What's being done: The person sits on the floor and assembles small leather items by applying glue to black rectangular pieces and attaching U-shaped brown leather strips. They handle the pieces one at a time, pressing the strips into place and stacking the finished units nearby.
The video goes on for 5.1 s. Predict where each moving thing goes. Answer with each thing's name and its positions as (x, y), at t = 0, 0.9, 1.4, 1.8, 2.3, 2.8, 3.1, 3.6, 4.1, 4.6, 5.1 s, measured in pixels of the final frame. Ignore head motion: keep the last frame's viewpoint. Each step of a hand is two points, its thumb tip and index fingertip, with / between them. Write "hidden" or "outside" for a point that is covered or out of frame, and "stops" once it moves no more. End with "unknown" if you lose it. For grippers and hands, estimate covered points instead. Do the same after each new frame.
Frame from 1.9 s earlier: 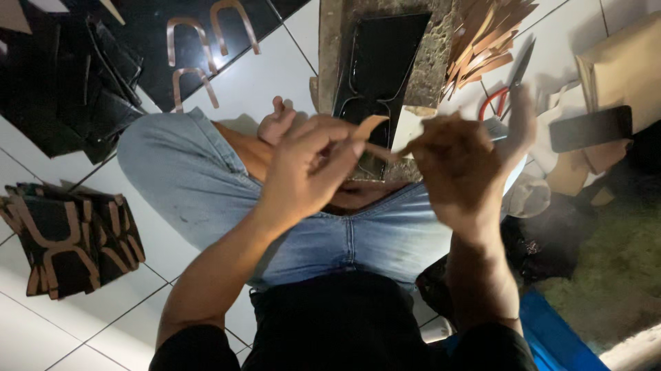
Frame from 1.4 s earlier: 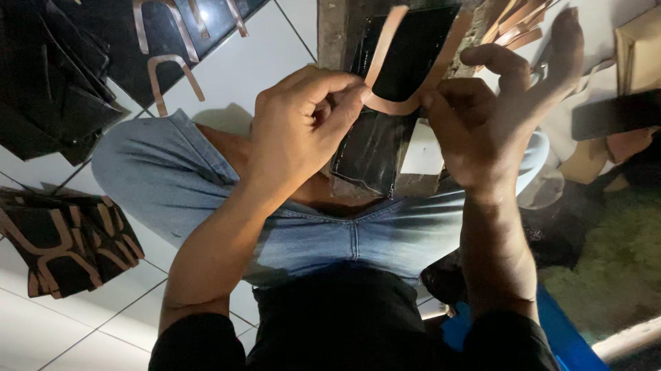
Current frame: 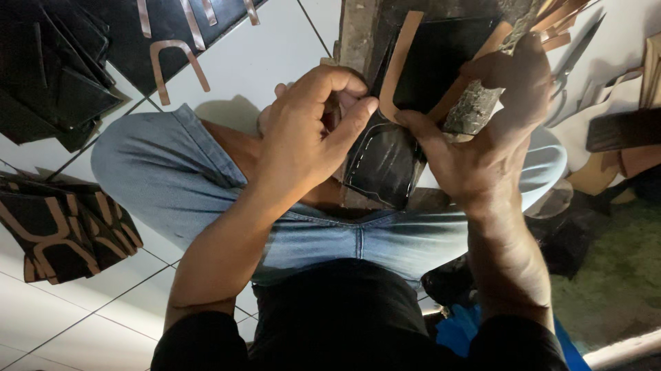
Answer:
long U-shaped brown leather strip: (405, 121) (400, 124) (413, 130) (420, 129) (402, 114) (412, 114) (411, 115) (411, 115) (414, 111) (405, 112) (407, 115)
left hand: (371, 106)/(357, 91) (393, 114)/(363, 94) (390, 122)/(367, 90) (397, 122)/(400, 85) (432, 155)/(430, 127) (427, 147)/(422, 132) (425, 147)/(426, 129) (424, 149)/(422, 130) (416, 145)/(424, 127) (426, 148)/(431, 116) (427, 149)/(422, 122)
right hand: (405, 117)/(540, 70) (412, 121)/(509, 42) (426, 26)/outside (441, 21)/outside (511, 44)/outside (504, 38)/outside (500, 62)/outside (487, 57)/outside (493, 53)/outside (489, 30)/(508, 24) (491, 18)/(508, 16)

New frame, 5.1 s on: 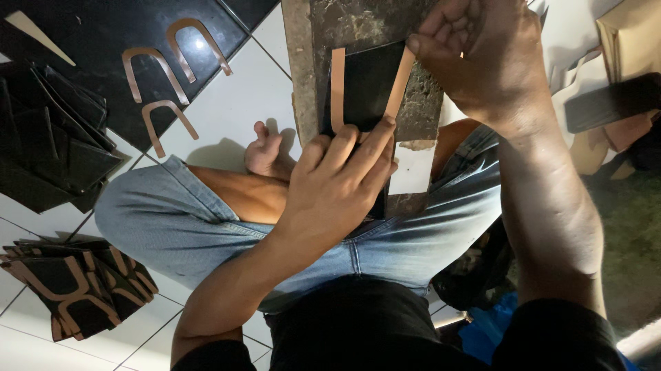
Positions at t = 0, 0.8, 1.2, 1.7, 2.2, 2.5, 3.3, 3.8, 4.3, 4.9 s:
long U-shaped brown leather strip: (362, 136) (360, 134) (362, 122) (352, 118) stops
short U-shaped brown leather strip: (142, 50) (142, 50) (142, 50) (142, 50) (142, 50) (142, 50) (115, 40) (211, 278) (369, 201) (347, 134)
left hand: (390, 162)/(380, 139) (389, 175)/(379, 138) (350, 158)/(337, 126) (336, 165)/(319, 132) (309, 198)/(276, 177) (60, 118)/(63, 123) (124, 36)/(120, 34) (229, 254)/(227, 240) (351, 210)/(351, 182) (334, 141)/(313, 128)
right hand: (417, 37)/(429, 34) (417, 62)/(466, 6) (391, 131)/(402, 93) (428, 140)/(459, 106) (435, 154)/(489, 122) (486, 176)/(520, 154) (489, 170)/(513, 158) (386, 220)/(451, 179) (405, 195)/(440, 153) (381, 124)/(429, 74)

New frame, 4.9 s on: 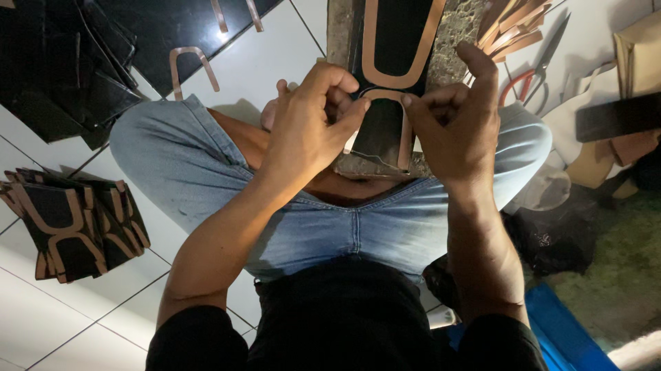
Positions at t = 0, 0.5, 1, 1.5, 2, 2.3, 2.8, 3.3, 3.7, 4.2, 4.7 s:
short U-shaped brown leather strip: (383, 94) (383, 92) (380, 93) (373, 91) (380, 88) (376, 89) (387, 88) (393, 95) (397, 97) (395, 93) (384, 92)
left hand: (366, 106)/(349, 90) (365, 104)/(347, 85) (346, 102)/(330, 94) (351, 147)/(341, 134) (351, 145)/(339, 130) (354, 147)/(358, 128) (329, 132)/(366, 110) (368, 132)/(390, 116) (388, 128)/(394, 117) (380, 124)/(391, 113) (397, 132)/(411, 119)
right hand: (410, 101)/(464, 55) (406, 97)/(462, 50) (404, 95)/(468, 39) (399, 97)/(463, 35) (381, 100)/(453, 27) (396, 106)/(464, 40) (369, 166)/(385, 141) (418, 163)/(475, 141) (406, 171)/(464, 146) (400, 166)/(451, 144) (396, 169)/(423, 142)

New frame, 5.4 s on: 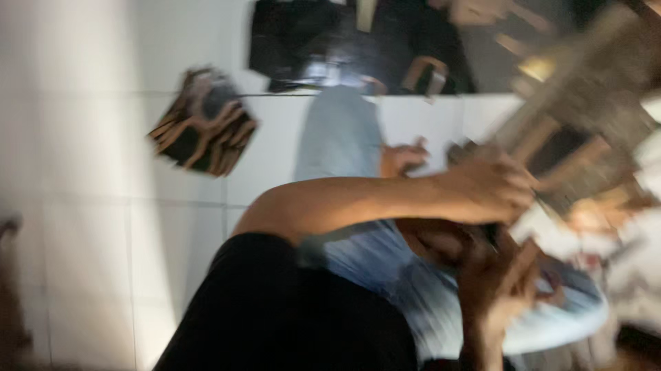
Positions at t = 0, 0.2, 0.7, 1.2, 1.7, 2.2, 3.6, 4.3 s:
black rectangular leather piece: (549, 157) (549, 157) (551, 175) (499, 258) (476, 249) (391, 187) (201, 124) (201, 124)
long U-shaped brown leather strip: (532, 180) (532, 180) (538, 173) (478, 264) (457, 259) (389, 199) (199, 129) (199, 129)
short U-shaped brown leather strip: (522, 183) (521, 179) (531, 178) (468, 267) (456, 268) (400, 211) (192, 131) (192, 131)
left hand: (502, 212)/(507, 213) (493, 193)/(513, 186) (478, 197)/(484, 172) (444, 280)/(443, 274) (452, 266)/(450, 259) (393, 199)/(397, 181) (349, 133)/(339, 112) (374, 83)/(376, 79)
right hand: (482, 240)/(523, 235) (496, 239)/(560, 236) (513, 246)/(571, 239) (489, 280)/(543, 252) (472, 264)/(526, 231) (509, 271)/(534, 244) (589, 343)/(612, 339) (586, 363)/(614, 364)

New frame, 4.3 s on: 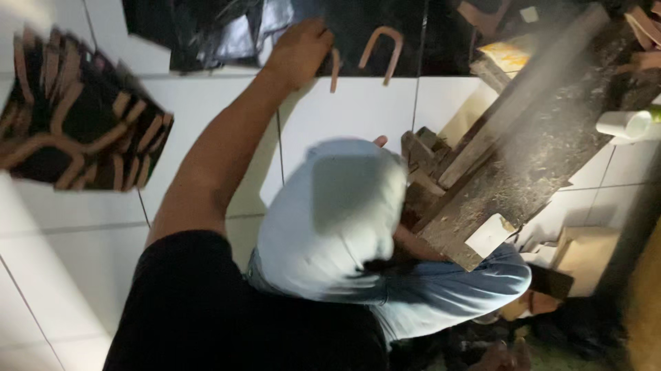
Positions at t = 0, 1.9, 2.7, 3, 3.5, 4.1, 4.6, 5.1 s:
short U-shaped brown leather strip: (330, 49) (363, 35) stops
U-shaped brown strip with tan back: hidden hidden (494, 262) (487, 255) (497, 249) stops
U-shaped brown strip with yellow glued back: hidden hidden (494, 262) (487, 255) (497, 249) stops
right hand: (507, 333)/(524, 326) (486, 260)/(509, 248) (489, 278)/(503, 273) (506, 319)/(488, 303) (418, 338)/(437, 281) (416, 297)/(420, 259) (400, 334)/(410, 279) (389, 364)/(402, 277)

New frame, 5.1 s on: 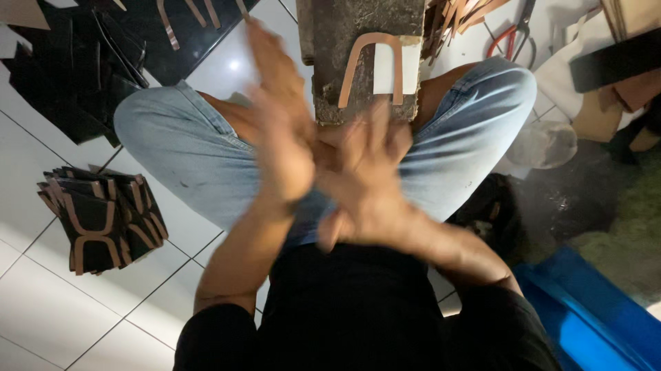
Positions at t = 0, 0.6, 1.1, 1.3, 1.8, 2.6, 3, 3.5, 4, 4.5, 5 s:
U-shaped brown strip with tan back: (378, 38) (378, 38) (378, 38) (378, 38) (401, 118) (382, 139) (377, 119) (230, 27) (89, 37) (285, 107) (317, 122)
U-shaped brown strip with yellow glued back: (378, 38) (378, 38) (378, 38) (378, 38) (401, 117) (383, 139) (389, 109) (397, 49) (380, 79) (355, 49) (356, 42)
left hand: (248, 110)/(251, 52) (316, 122)/(314, 62) (420, 208)/(414, 187) (379, 140)/(377, 125) (392, 129)/(400, 109) (383, 139)/(377, 122) (374, 142)/(376, 121) (202, 37)/(193, 30) (70, 57)/(59, 42) (315, 137)/(299, 120) (318, 143)/(318, 96)
right hand: (324, 229)/(317, 145) (412, 140)/(345, 124) (515, 75)/(510, 21) (415, 91)/(425, 80) (400, 126)/(401, 117) (393, 141)/(391, 130) (389, 131)/(393, 121) (467, 56)/(452, 61) (442, 62)/(442, 58) (371, 77)/(329, 88) (362, 127)/(339, 77)

